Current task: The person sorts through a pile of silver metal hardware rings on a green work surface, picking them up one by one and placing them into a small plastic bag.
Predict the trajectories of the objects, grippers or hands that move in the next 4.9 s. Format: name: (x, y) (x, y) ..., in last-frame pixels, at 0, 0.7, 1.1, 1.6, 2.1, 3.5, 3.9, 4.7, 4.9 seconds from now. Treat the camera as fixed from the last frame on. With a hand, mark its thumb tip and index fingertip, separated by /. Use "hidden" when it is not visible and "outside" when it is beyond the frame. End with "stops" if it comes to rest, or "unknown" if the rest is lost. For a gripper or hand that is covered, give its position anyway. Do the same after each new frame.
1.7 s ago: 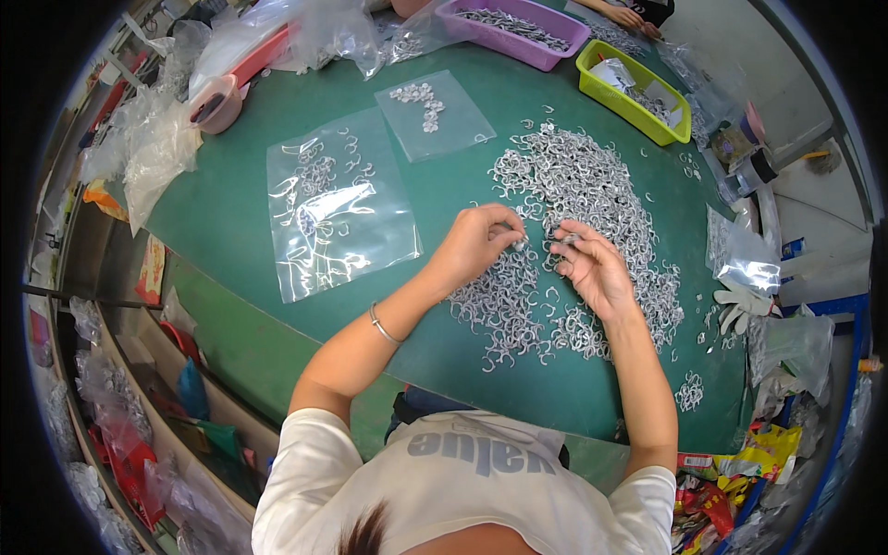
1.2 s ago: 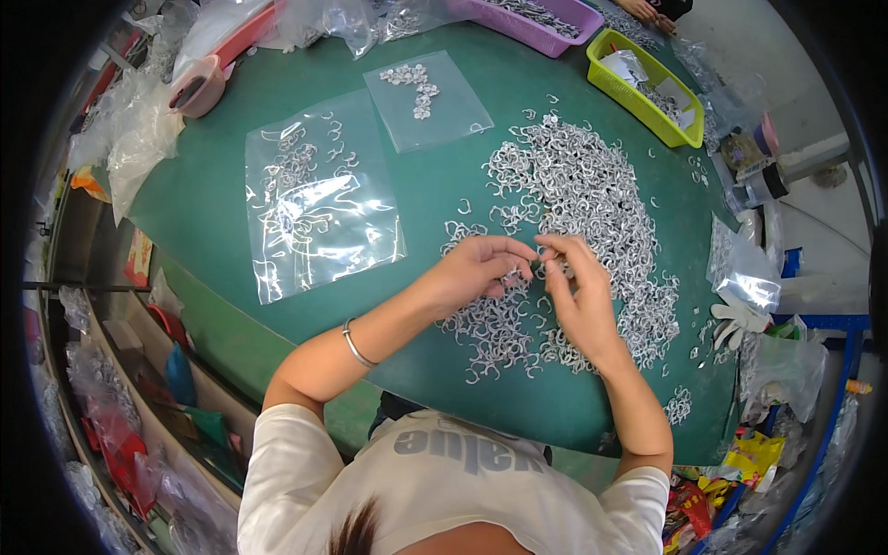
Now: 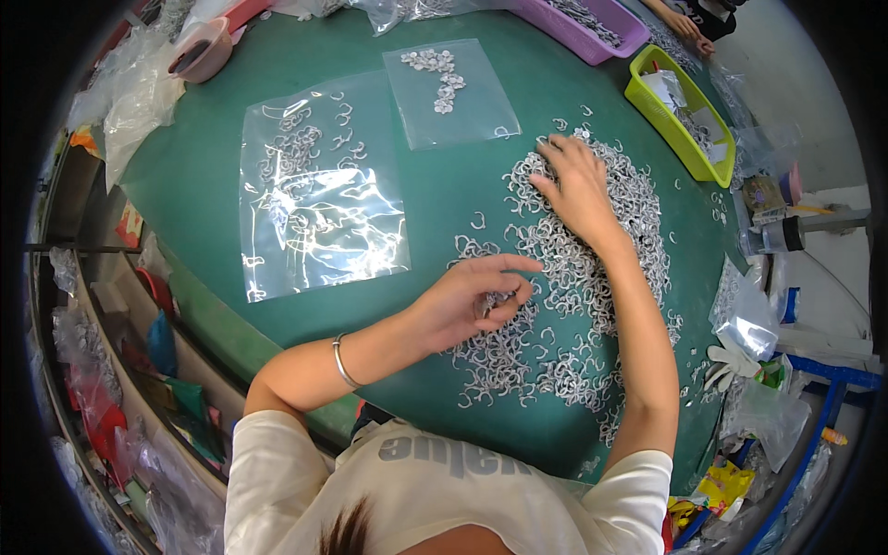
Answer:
pile of silver metal rings: (576, 257) (574, 256) (574, 256) (574, 256) (577, 271) (566, 268) (559, 280) stops
handful of small silver metal pieces: (493, 302) (494, 323) (506, 329) (509, 327) (519, 338) (508, 311) (502, 309) (503, 337) (501, 343)
left hand: (515, 275)/(539, 268) (524, 299)/(546, 297) (528, 296)/(546, 299) (531, 285)/(551, 300) (530, 359)/(557, 347) (527, 328)/(553, 312) (522, 324)/(549, 309) (527, 331)/(549, 325) (523, 325)/(547, 327)
right hand: (543, 165)/(550, 144) (595, 268)/(593, 249) (593, 279)/(588, 259) (559, 306)/(560, 299) (542, 329)/(555, 280) (553, 282)/(554, 254) (575, 152)/(589, 138) (590, 289)/(599, 278) (619, 287)/(625, 286)

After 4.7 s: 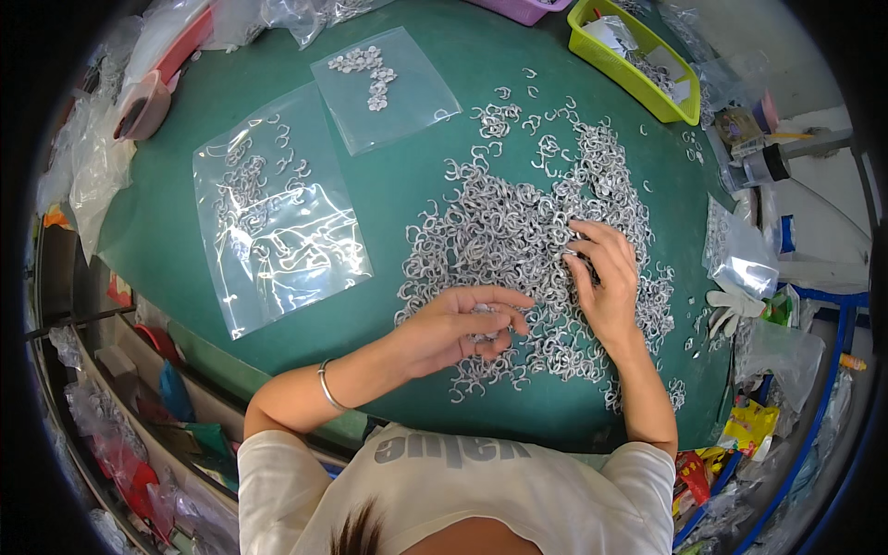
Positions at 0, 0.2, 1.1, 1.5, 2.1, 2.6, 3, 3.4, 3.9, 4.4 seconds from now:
small clear plastic bag: (384, 90) (384, 90) (384, 90) (384, 90) (384, 90) (384, 90) (384, 90) (384, 90) (368, 83) (367, 98)
handful of small silver metal pieces: (481, 325) (481, 332) (484, 315) (491, 336) (493, 347) (492, 338) (495, 316) (441, 334) (406, 153) (377, 97)
left hand: (505, 315)/(528, 304) (500, 310)/(527, 307) (505, 316)/(528, 305) (511, 309)/(535, 309) (515, 325)/(539, 324) (518, 314)/(540, 304) (502, 263)/(536, 276) (435, 305)/(457, 287) (386, 127)/(402, 115) (373, 127)/(368, 99)
right hand: (568, 258)/(575, 245) (598, 251)/(604, 249) (629, 184)/(632, 177) (626, 236)/(629, 228) (557, 198)/(561, 183) (537, 202)/(545, 194) (515, 297)/(512, 291) (441, 158)/(424, 127) (391, 84)/(398, 86) (432, 170)/(427, 135)

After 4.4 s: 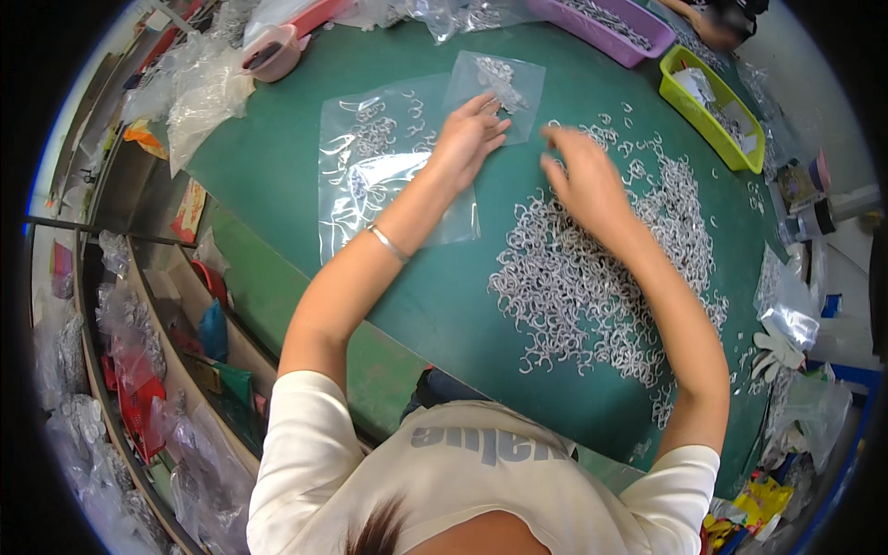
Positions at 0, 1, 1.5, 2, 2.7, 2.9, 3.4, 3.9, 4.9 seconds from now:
pile of silver metal rings: (608, 271) (635, 269) (648, 255) (653, 239) (668, 266) (669, 272) (675, 284) (661, 267) (657, 265)
left hand: (501, 118)/(496, 98) (525, 360)/(569, 306) (598, 287)/(621, 255) (589, 272)/(617, 254) (590, 328)/(626, 302) (587, 318)/(618, 300) (575, 326)/(605, 310) (555, 275)/(574, 267) (542, 331)/(553, 326)
right hand: (546, 162)/(547, 133) (575, 366)/(589, 334) (633, 306)/(634, 289) (610, 289)/(639, 250) (621, 415)/(650, 381) (628, 416)/(673, 386) (619, 361)/(638, 328) (683, 348)/(691, 336) (687, 346)/(685, 331)

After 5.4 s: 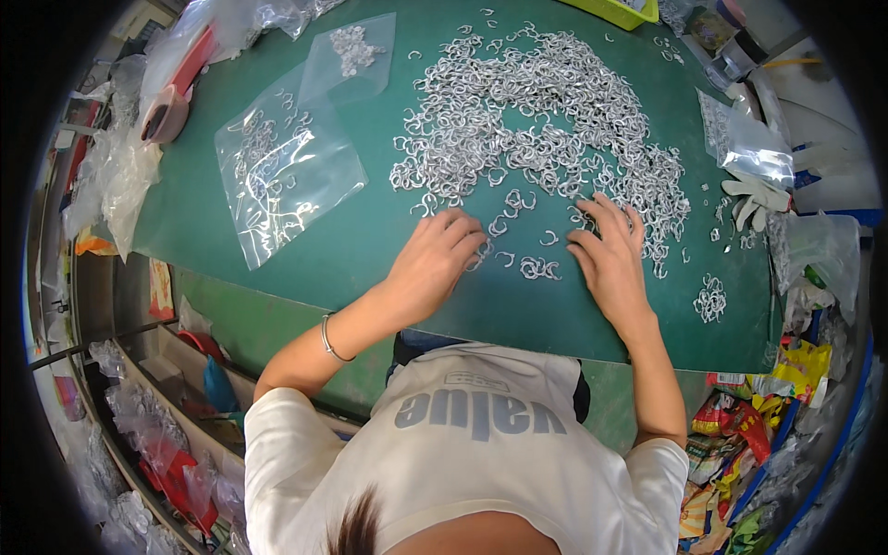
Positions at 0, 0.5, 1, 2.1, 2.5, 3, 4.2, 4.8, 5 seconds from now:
pile of silver metal rings: (536, 128) (533, 141) (533, 141) (533, 141) (533, 141) (533, 141) (533, 141) (591, 157) (598, 147)
left hand: (472, 261)/(484, 238) (465, 216)/(490, 195) (485, 288)/(501, 265) (472, 256)/(485, 237) (492, 277)/(507, 250) (498, 305)/(509, 277) (477, 298)/(488, 271) (601, 270)/(641, 242) (577, 256)/(607, 245)
right hand: (574, 250)/(574, 231) (583, 262)/(583, 253) (569, 236)/(564, 217) (577, 273)/(581, 256) (568, 271)/(571, 262) (532, 327)/(529, 285) (512, 358)/(513, 307) (636, 278)/(671, 246) (586, 305)/(613, 260)

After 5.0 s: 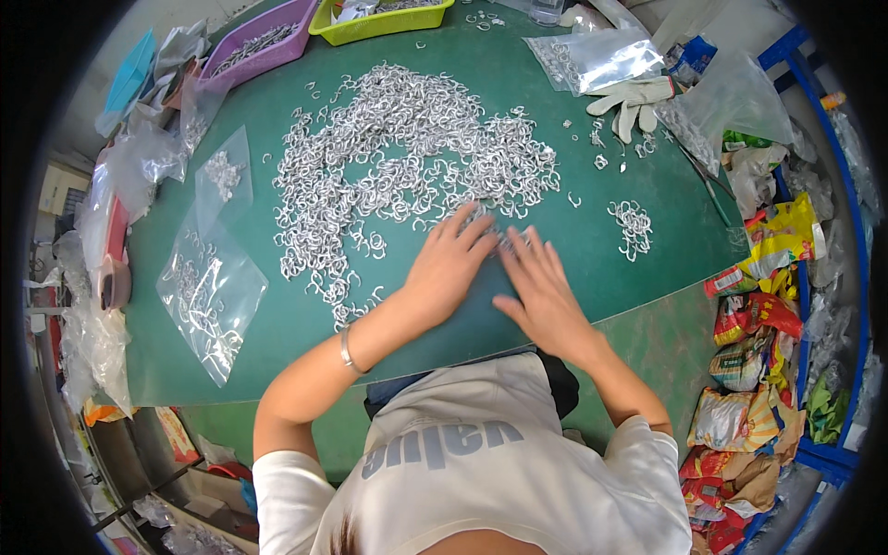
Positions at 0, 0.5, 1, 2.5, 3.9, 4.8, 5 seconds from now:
pile of silver metal rings: (402, 161) (405, 162) (400, 166) (388, 176) stops
left hand: (469, 257)/(491, 233) (410, 249)/(426, 221) (417, 280)/(428, 245) (371, 436)/(375, 433) (437, 301)/(438, 281) (450, 295)/(446, 282) (457, 302)/(457, 282)
right hand: (497, 298)/(502, 244) (523, 248)/(526, 201) (532, 281)/(520, 239) (482, 319)/(464, 296) (492, 274)/(481, 251) (500, 281)/(486, 254) (491, 285)/(486, 269)

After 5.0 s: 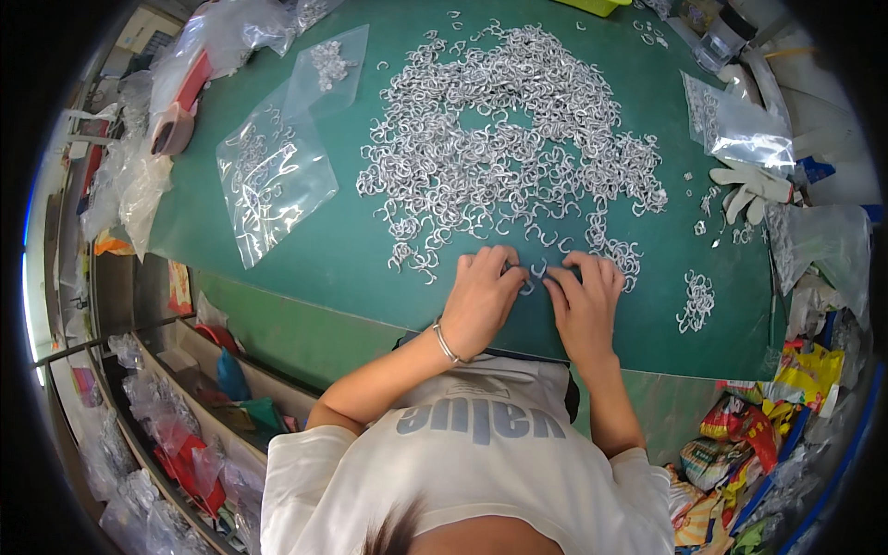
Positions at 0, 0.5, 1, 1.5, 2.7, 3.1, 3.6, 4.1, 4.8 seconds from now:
left hand: (514, 287)/(524, 270) (514, 310)/(520, 283) (477, 296)/(485, 262) (586, 291)/(624, 264) (486, 267)/(517, 246) (533, 310)/(554, 294) (528, 302)/(537, 289) (505, 268)/(529, 241) (537, 287)/(572, 258)
right hand: (552, 287)/(556, 270) (554, 310)/(551, 298) (526, 339)/(533, 295) (634, 312)/(674, 280) (586, 316)/(589, 291) (596, 224)/(611, 183) (614, 296)/(625, 270) (612, 276)/(621, 256) (589, 309)/(597, 279)

